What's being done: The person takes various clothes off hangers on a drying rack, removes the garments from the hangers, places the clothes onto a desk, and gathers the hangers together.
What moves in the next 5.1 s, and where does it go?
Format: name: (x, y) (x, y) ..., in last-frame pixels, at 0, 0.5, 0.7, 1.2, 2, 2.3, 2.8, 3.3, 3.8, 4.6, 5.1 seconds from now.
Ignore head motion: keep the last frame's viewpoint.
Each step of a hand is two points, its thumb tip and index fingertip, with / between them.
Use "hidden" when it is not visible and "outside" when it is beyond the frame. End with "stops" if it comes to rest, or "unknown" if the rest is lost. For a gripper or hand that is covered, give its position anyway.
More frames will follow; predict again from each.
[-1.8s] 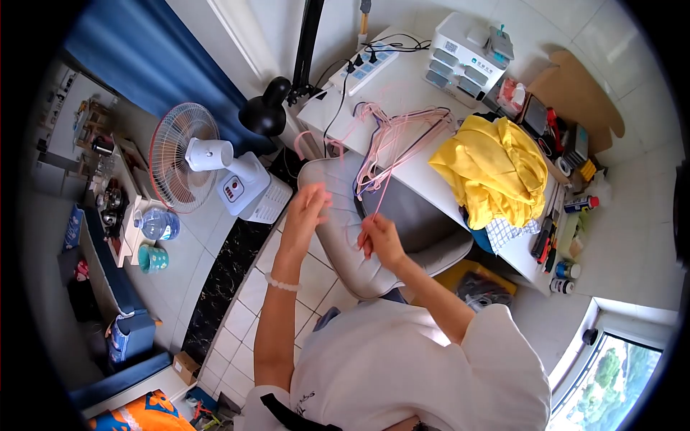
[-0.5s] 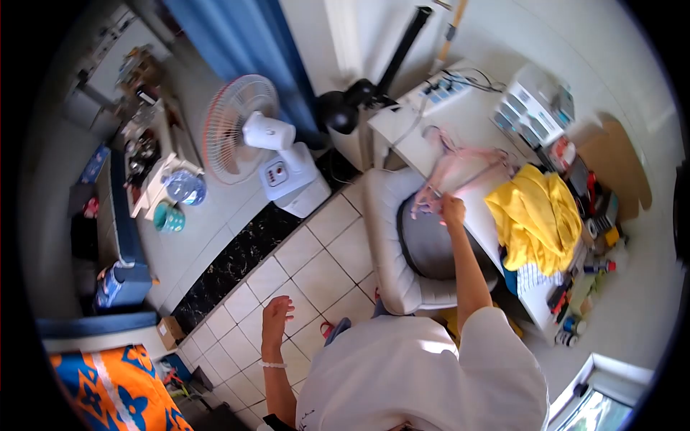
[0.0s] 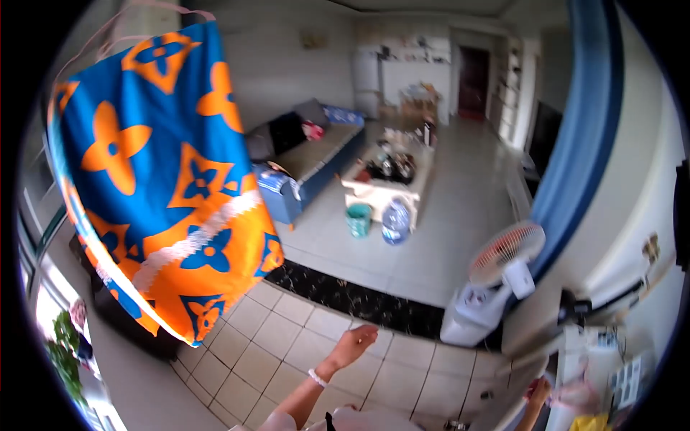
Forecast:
blue and orange patterned cloth: (164, 183) (164, 183) (164, 183) (163, 168) (177, 149) (168, 152) (185, 151) (257, 244) (247, 282) (263, 281) (259, 258)
pink wire hanger: (135, 24) (135, 24) (135, 24) (135, 24) (132, 22) (139, 17) (169, 17) (194, 159) (212, 243) (221, 233) (189, 188)
left hand: (374, 337)/(376, 331) (221, 321)/(219, 309) (125, 323)/(117, 308) (121, 267)/(97, 247) (104, 235)/(107, 232) (94, 227)/(96, 222) (100, 218)/(102, 215) (185, 256)/(181, 249) (214, 230)/(218, 228) (218, 214)/(225, 221) (198, 170)/(208, 165)
right hand: (544, 376)/(533, 384) (370, 282)/(371, 291) (295, 256)/(300, 263) (122, 144)/(128, 134) (172, 8)/(185, 13) (184, 3)/(196, 10) (215, 10)/(227, 17) (233, 143)/(249, 151) (226, 275)/(225, 276) (299, 331)/(299, 336) (298, 293)/(290, 301)

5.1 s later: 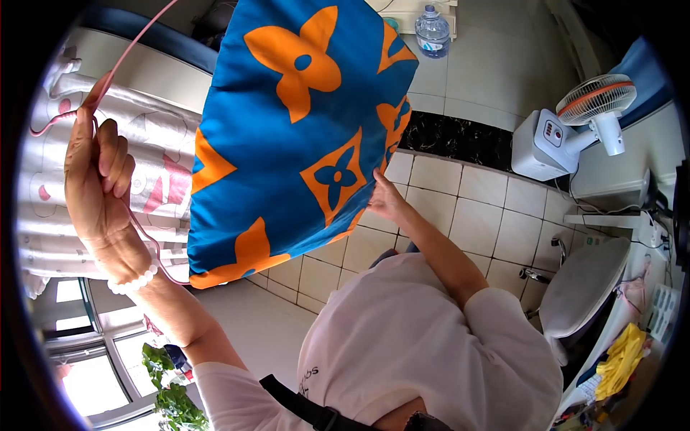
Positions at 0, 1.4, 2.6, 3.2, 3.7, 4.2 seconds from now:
blue and orange patterned cloth: (296, 140) (227, 191) (243, 143) (230, 239) (211, 239) (205, 225)
pink wire hanger: (124, 135) (267, 271) (214, 197) (116, 175) (108, 205) (106, 198)
left hand: (85, 115)/(109, 80) (284, 188)/(292, 183) (219, 170)/(235, 163) (182, 153)/(184, 146) (142, 208)/(150, 200) (115, 203)/(129, 188)
right hand: (376, 170)/(361, 177) (143, 108)/(157, 63) (150, 98)/(166, 68) (203, 234)/(177, 172) (245, 165)/(246, 140) (289, 247)/(278, 183)

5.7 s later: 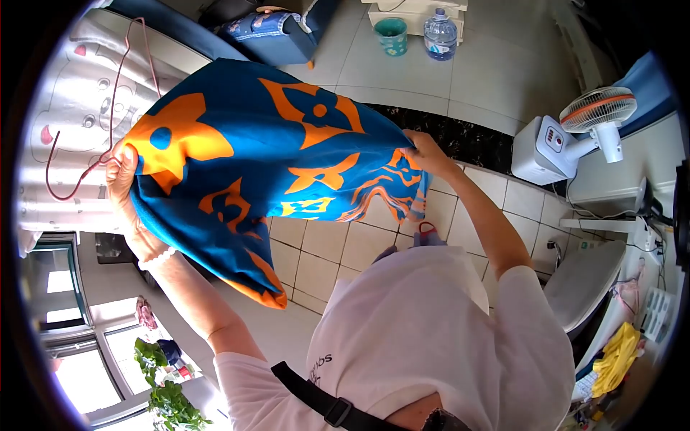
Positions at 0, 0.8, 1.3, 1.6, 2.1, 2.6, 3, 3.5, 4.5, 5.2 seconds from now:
blue and orange patterned cloth: (264, 162) (323, 194) (323, 167) (362, 177) (409, 147) (462, 189) (498, 250) (585, 334) hidden hidden
pink wire hanger: (124, 135) (217, 145) (234, 176) (300, 220) (307, 173) (372, 145) (441, 205) (584, 306) (656, 313) (654, 303)
left hand: (128, 147)/(138, 137) (206, 71)/(217, 63) (224, 152)/(240, 158) (307, 211)/(318, 193) (320, 186)/(317, 178) (358, 159)/(361, 157) (449, 208)/(460, 200) (569, 324)/(564, 325) (657, 313)/(651, 322) (655, 302)/(648, 312)
right hand: (400, 149)/(397, 142) (319, 229)/(309, 196) (356, 161)/(354, 160) (368, 133)/(367, 130) (435, 150)/(432, 142) (509, 184)/(505, 176) (496, 292)/(502, 252) (552, 346)/(573, 333) unknown

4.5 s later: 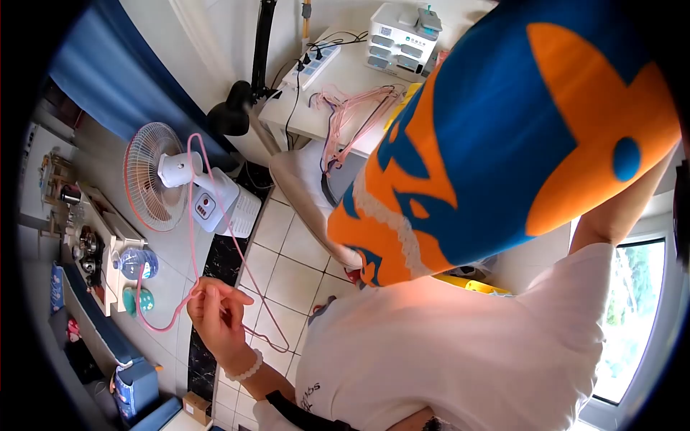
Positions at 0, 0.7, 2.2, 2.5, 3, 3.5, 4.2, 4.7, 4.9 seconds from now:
blue and orange patterned cloth: (496, 151) (440, 103) (462, 124) (460, 120) (444, 133) stops
pink wire hanger: (221, 264) (202, 290) (236, 225) (235, 232) (245, 221) (260, 214) (295, 176) (308, 195) (328, 189)
left hand: (207, 286)/(225, 293) (196, 300)/(212, 309) (222, 232)/(236, 242) (215, 241)/(230, 252) (224, 238)/(241, 250) (231, 236)/(264, 245) (265, 149)/(282, 140) (260, 156)/(276, 148) (291, 155)/(300, 155)
right hand: (483, 116)/(471, 79) (528, 23)/outside (441, 107)/(429, 89) (421, 103)/(423, 81) (450, 114)/(459, 106) (447, 122)/(451, 111) (335, 259)/(325, 250) (349, 238)/(347, 198) (362, 205)/(343, 195)

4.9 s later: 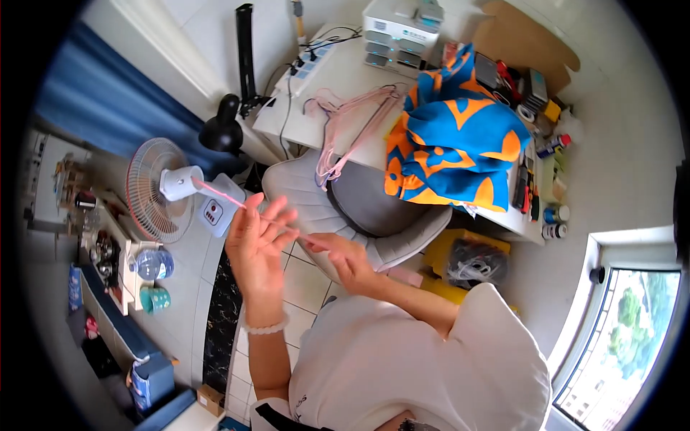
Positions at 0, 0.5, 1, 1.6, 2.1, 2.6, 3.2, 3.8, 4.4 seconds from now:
pink wire hanger: (296, 235) (293, 231) (308, 171) (349, 124) (349, 124) (347, 126) hidden hidden hidden
left hand: (247, 210)/(262, 203) (250, 205)/(262, 214) (266, 169)/(281, 171) (260, 280)/(268, 281) (260, 302)/(268, 303) (261, 313)/(268, 313) (239, 371)/(242, 365) outside outside
right hand: (332, 252)/(316, 237) (319, 245)/(309, 259) (328, 237)/(327, 245) (350, 144)/(347, 151) (356, 143)/(352, 149) (352, 149)/(351, 157) (255, 229)/(260, 236) (188, 430)/(194, 427) unknown

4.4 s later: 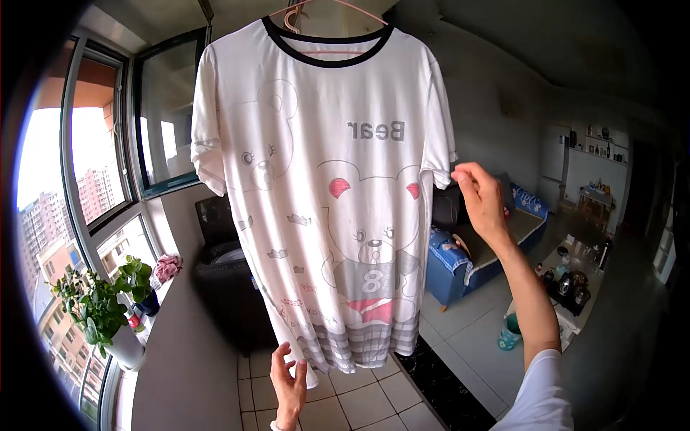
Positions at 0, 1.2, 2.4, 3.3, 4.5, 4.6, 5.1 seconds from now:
white bear-print T-shirt: (329, 194) (341, 170) (411, 284) (499, 395) hidden hidden hidden
pink wire hanger: (323, 27) (336, 21) (384, 211) (488, 341) hidden hidden hidden
left hand: (305, 359)/(289, 345) (287, 305)/(282, 294) (340, 257)/(322, 230) (487, 306)/(476, 320) unknown
right hand: (461, 174)/(460, 171) (411, 22)/(423, 37) (456, 196)/(476, 201) (594, 374)/(598, 378) unknown

